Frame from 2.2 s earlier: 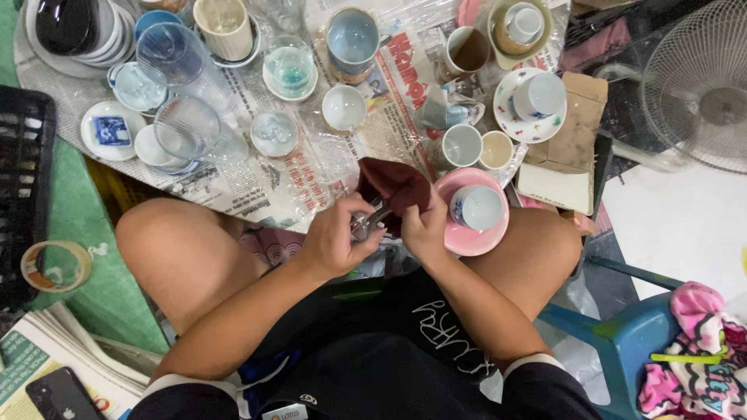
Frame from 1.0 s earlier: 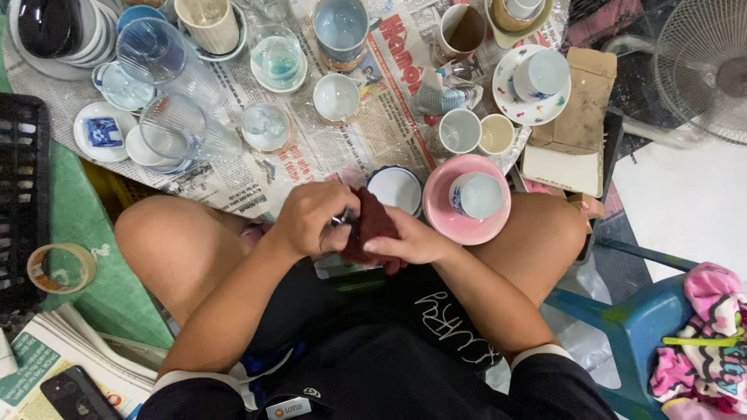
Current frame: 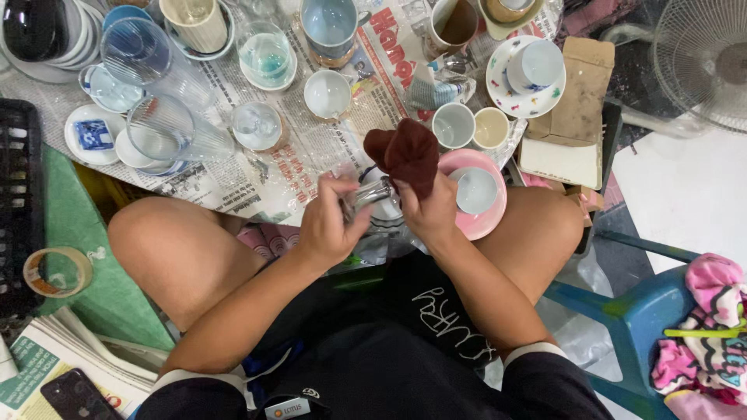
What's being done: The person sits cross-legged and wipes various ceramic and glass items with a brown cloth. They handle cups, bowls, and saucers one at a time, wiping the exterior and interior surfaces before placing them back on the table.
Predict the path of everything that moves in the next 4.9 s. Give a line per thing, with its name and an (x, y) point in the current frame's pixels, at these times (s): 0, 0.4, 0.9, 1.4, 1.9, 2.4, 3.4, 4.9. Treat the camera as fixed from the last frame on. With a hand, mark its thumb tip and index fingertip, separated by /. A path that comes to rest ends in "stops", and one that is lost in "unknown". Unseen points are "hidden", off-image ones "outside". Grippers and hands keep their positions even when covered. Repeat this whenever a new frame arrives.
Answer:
brown cloth: (405, 154) (407, 163) (434, 174) (445, 167) (464, 166) (463, 163) (327, 187) (369, 168)
small clear glass: (369, 196) (343, 185) (327, 92) (326, 88) stops
blue and white ceramic lid: (383, 204) (383, 204) (383, 204) (383, 204) (391, 194) (387, 177) (314, 158) (340, 209)
left hand: (372, 206)/(352, 186) (345, 172)/(337, 163) (336, 90)/(336, 49) (335, 100)/(325, 51) (384, 173)/(383, 157) (372, 147)/(357, 146) (286, 145)/(313, 168) (342, 177)/(343, 174)
right hand: (396, 173)/(402, 160) (413, 169)/(400, 166) (452, 173)/(458, 144) (447, 171)/(469, 137) (455, 172)/(471, 142) (483, 165)/(465, 132) (339, 223)/(338, 198) (372, 239)/(358, 190)

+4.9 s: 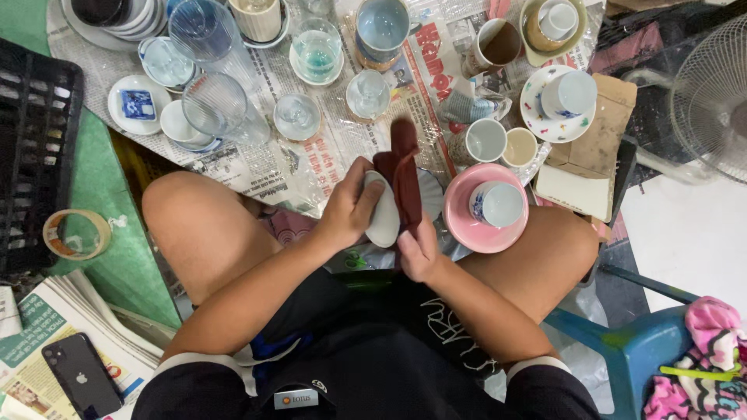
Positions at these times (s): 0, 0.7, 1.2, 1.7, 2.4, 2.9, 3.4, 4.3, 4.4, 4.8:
brown cloth: (403, 175) (367, 198) (377, 233) (395, 201) (373, 209) (390, 194) (384, 201) (349, 237) (346, 237) (360, 222)
blue and white ceramic lid: (381, 209) (327, 203) (357, 191) (370, 194) (342, 199) (362, 195) (361, 224) (339, 182) (350, 182) (365, 171)
left hand: (374, 180)/(375, 178) (349, 188)/(346, 178) (354, 169)/(356, 168) (373, 190)/(374, 184) (323, 194)/(360, 175) (364, 193)/(376, 139) (364, 193)/(377, 151) (302, 175)/(346, 143) (324, 185)/(362, 150) (351, 179)/(386, 149)
right hand: (398, 243)/(387, 195) (355, 240)/(349, 201) (366, 274)/(355, 256) (377, 244)/(384, 208) (357, 243)/(358, 207) (397, 215)/(395, 183) (392, 225)/(391, 191) (359, 255)/(343, 238) (352, 261)/(339, 241) (366, 257)/(356, 217)

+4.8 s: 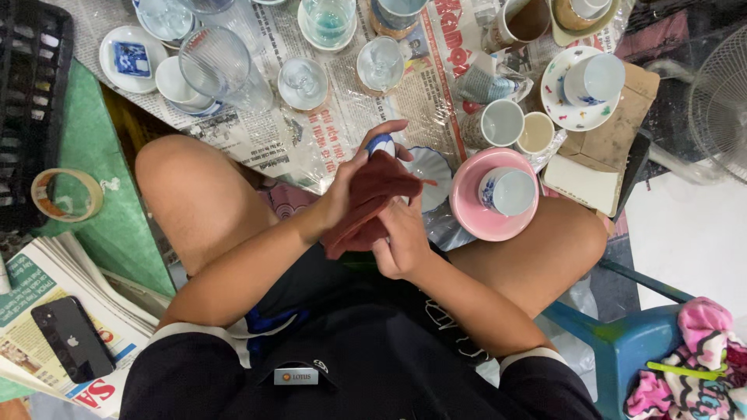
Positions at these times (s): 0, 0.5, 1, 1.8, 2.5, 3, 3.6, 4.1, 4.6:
brown cloth: (369, 201) (400, 154) (350, 162) (449, 197) (498, 191) (480, 170) (444, 179) (417, 171) (415, 182)
blue and white ceramic lid: (382, 147) (357, 169) (321, 135) (367, 146) (351, 129) stops
fluted bowl with blue rim: (427, 177) (427, 177) (427, 177) (427, 177) (438, 182) (429, 162) (426, 158) (417, 168) (410, 155)
left hand: (366, 154)/(402, 126) (340, 147)/(383, 120) (284, 118)/(334, 86) (376, 170)/(372, 110) (402, 170)/(396, 153) (374, 145)/(368, 140) (361, 142)/(362, 139) (383, 184)/(383, 129) (367, 196)/(367, 113)
right hand: (372, 237)/(365, 196) (418, 198)/(422, 159) (369, 223)/(357, 187) (496, 179)/(475, 159) (554, 181)/(530, 156) (521, 173)/(527, 146) (457, 171)/(432, 149) (422, 166)/(427, 135) (435, 167)/(424, 152)

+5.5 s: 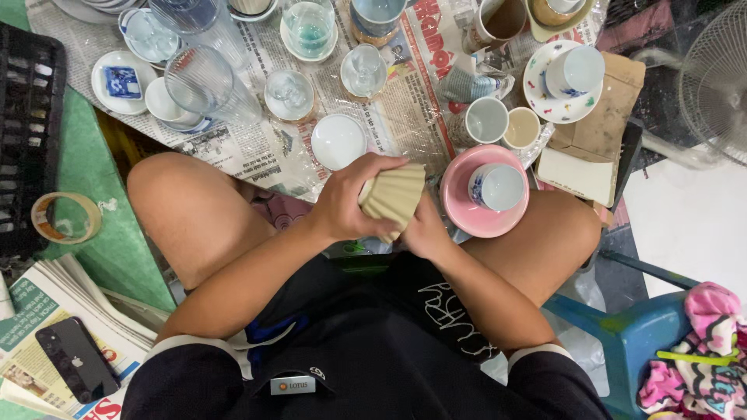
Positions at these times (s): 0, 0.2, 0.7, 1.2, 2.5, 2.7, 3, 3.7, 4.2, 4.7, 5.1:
brown cloth: hidden hidden (396, 195) (402, 173) (395, 198) (404, 181) (394, 172) (442, 170) (490, 174) (567, 150) (604, 149)
fluted bowl with blue rim: (393, 196) (399, 195) (374, 189) (375, 182) (374, 184) (370, 199) (369, 175) (329, 118) (332, 136) (332, 133) (340, 136)
left hand: (404, 228)/(401, 161) (398, 243)/(409, 170) (376, 204)/(391, 157) (372, 164)/(386, 162) (382, 210)/(393, 162) (370, 180)/(394, 171) (383, 193)/(388, 154) (304, 128)/(323, 108) (306, 132)/(299, 124) (318, 135)/(298, 118) (440, 205)/(447, 156)
right hand: (389, 201)/(381, 183) (414, 176)/(386, 177) (391, 206)/(384, 178) (384, 202)/(383, 169) (387, 207)/(387, 181) (394, 204)/(381, 193) (381, 196)/(385, 169) (466, 150)/(435, 152) (534, 170)/(497, 142) (615, 162)/(608, 116) (643, 169)/(643, 125)

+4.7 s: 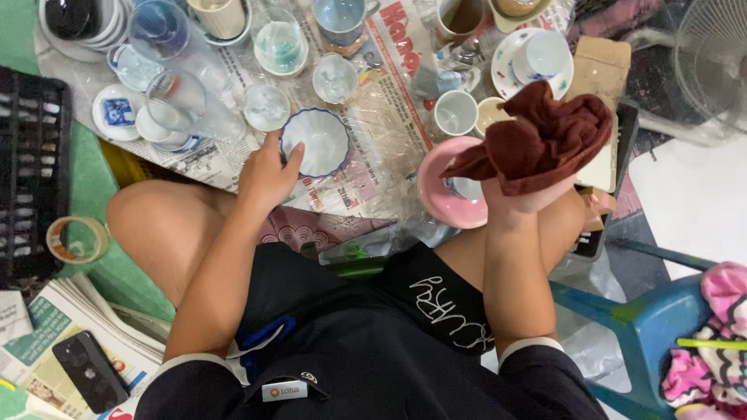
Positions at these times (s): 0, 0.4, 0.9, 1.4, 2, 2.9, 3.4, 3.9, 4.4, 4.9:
brown cloth: (540, 138) (578, 134) (583, 135) (536, 132) (350, 202) (386, 192) (468, 114) (381, 193) (378, 254) (393, 178)
blue and white floral cup: (465, 187) (465, 187) (489, 189) (344, 138) (346, 171) (349, 217) (287, 164) (338, 194) (342, 212) (349, 192)
left hand: (300, 145)/(282, 131) (417, 203)/(418, 154) (478, 217)/(492, 161) (358, 177)/(332, 111) (300, 189)/(342, 176) (354, 250)/(345, 184) (246, 174)/(284, 134) (327, 183)/(342, 170) (351, 240)/(344, 181) (339, 194)/(344, 166)
right hand: (589, 146)/(577, 100) (621, 151)/(615, 106) (622, 154)/(607, 110) (567, 127)/(566, 98) (377, 214)/(369, 201) (380, 228)/(372, 210) (450, 155)/(464, 134) (371, 220)/(353, 207) (380, 220)/(370, 226) (369, 213)/(352, 199)

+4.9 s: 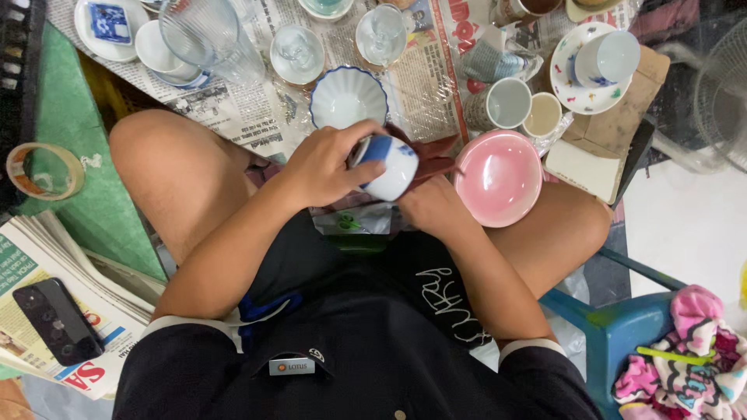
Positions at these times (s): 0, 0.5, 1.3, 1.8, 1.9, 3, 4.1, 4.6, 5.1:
brown cloth: (426, 157) (385, 225) (430, 168) (400, 227) (405, 232) (452, 162) (618, 163) (667, 176) (655, 175)
blue and white floral cup: (385, 167) (397, 177) (391, 177) (406, 182) (409, 181) outside outside stops
pink bowl: (497, 178) (497, 178) (497, 178) (497, 178) (497, 178) (497, 178) (497, 178) (482, 170) (478, 177)
left hand: (383, 169)/(381, 137) (393, 217)/(412, 147) (392, 194)/(393, 151) (386, 218)/(425, 170) (384, 205)/(428, 181) outside (450, 47)/(446, 11) (462, 171)/(442, 158) (455, 171)/(449, 154)
right hand: (393, 191)/(378, 174) (404, 192)/(393, 193) (401, 203)/(384, 194) (407, 194)/(393, 197) (410, 191)/(401, 196) (463, 171)/(445, 136) (648, 158)/(595, 98) (662, 145)/(626, 110) (660, 143)/(621, 120)

